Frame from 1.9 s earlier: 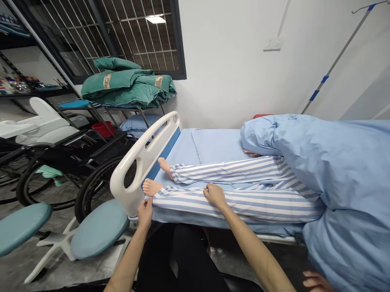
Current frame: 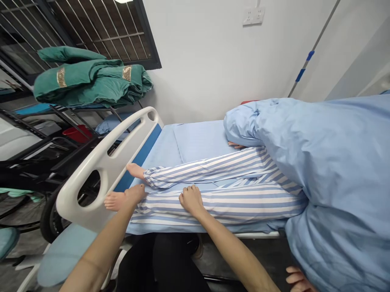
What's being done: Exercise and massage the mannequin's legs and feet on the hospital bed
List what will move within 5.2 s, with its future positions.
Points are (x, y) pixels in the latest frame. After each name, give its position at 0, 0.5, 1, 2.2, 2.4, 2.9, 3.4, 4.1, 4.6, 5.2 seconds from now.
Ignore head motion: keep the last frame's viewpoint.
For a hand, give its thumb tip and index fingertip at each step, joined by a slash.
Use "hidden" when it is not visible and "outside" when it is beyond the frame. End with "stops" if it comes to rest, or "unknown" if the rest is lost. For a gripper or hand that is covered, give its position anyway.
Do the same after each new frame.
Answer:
mannequin leg in striped pajamas: (206, 169) (206, 169) (206, 169) (203, 163) (203, 161) (211, 149) (220, 138) (216, 141) (206, 155) (219, 135)
mannequin leg in striped pajamas: (210, 203) (210, 206) (197, 207) (210, 204) stops
right hand: (182, 194)/(185, 193) (182, 194)/(184, 193) (180, 194)/(184, 196) (201, 181)/(203, 174) (201, 179)/(204, 172) (208, 164)/(209, 161) (217, 157)/(219, 148) (216, 159)/(218, 151) (205, 168)/(206, 167) unknown

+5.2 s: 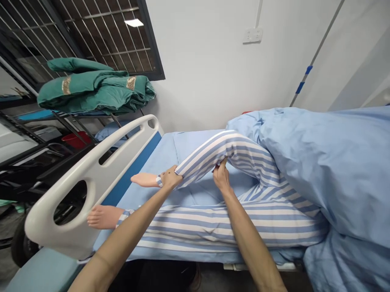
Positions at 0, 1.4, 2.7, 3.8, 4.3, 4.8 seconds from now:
mannequin leg in striped pajamas: (222, 144) (204, 167) (224, 140) (199, 168) (193, 177) (190, 179)
left hand: (179, 178)/(181, 170) (148, 167)/(151, 163) (188, 178)/(188, 169) (154, 179)/(154, 172) (154, 182)/(157, 175) (156, 185)/(158, 179)

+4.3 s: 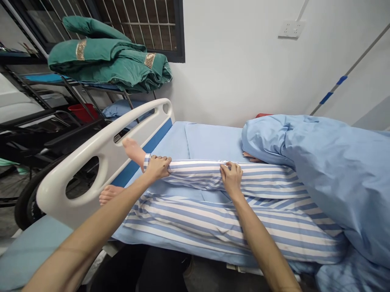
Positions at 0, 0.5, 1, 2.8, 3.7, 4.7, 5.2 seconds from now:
mannequin leg in striped pajamas: (218, 174) (209, 174) (207, 175) outside stops
mannequin leg in striped pajamas: (221, 223) (221, 223) (221, 223) hidden (244, 205) (263, 197) (243, 216)
right hand: (223, 169)/(221, 166) (222, 169)/(220, 170) (224, 169)/(220, 168) outside/(232, 274) outside outside outside/(287, 286)

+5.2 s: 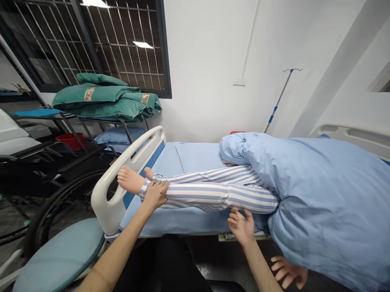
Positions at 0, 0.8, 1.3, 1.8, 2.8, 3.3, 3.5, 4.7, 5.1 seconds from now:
mannequin leg in striped pajamas: (223, 195) (221, 199) (240, 177) (239, 180) (217, 198) (225, 190) (234, 181) (232, 183) (223, 195)
left hand: (164, 195)/(170, 186) (162, 199)/(168, 191) (196, 199)/(195, 188) (205, 206)/(203, 197) (162, 193)/(170, 184) (171, 199)/(175, 187) (185, 197)/(186, 184) (185, 202)/(185, 191) (170, 205)/(172, 194)
right hand: (243, 210)/(239, 210) (242, 212)/(238, 212) (279, 197)/(270, 197) (275, 197)/(268, 198) (236, 210)/(233, 210) (254, 206)/(250, 207) (268, 199)/(263, 200) (257, 198)/(254, 200) (241, 205)/(240, 207)

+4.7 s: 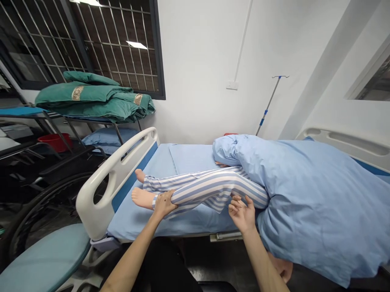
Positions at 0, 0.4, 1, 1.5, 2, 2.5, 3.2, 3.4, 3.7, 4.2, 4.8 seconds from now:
mannequin leg in striped pajamas: (222, 184) (214, 196) (211, 203) (207, 206) (206, 207) (205, 207) (204, 206) (202, 208) (202, 206) (204, 209) (204, 209)
left hand: (176, 204)/(177, 193) (161, 207)/(163, 196) (156, 214)/(159, 204) (153, 212)/(158, 204) (152, 212)/(158, 206) (151, 211)/(158, 203) (151, 209)/(158, 202) (151, 210)/(158, 202) (152, 209)/(157, 202) (152, 214)/(157, 202) (155, 214)/(156, 201)
right hand: (244, 197)/(241, 200) (230, 205)/(229, 207) (223, 208)/(222, 211) (216, 212)/(217, 215) (212, 214)/(213, 216) (212, 217)/(213, 220) (206, 210)/(205, 211) (201, 202)/(199, 202) (200, 199)/(198, 198) (166, 209)/(169, 201) (165, 216)/(171, 204)

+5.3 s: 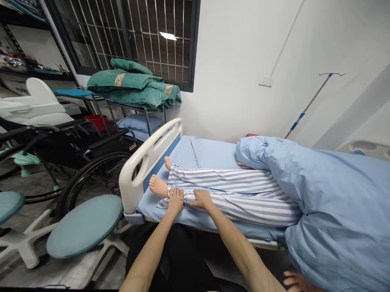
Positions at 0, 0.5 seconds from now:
right hand: (189, 204)/(194, 195) (183, 184)/(184, 177)

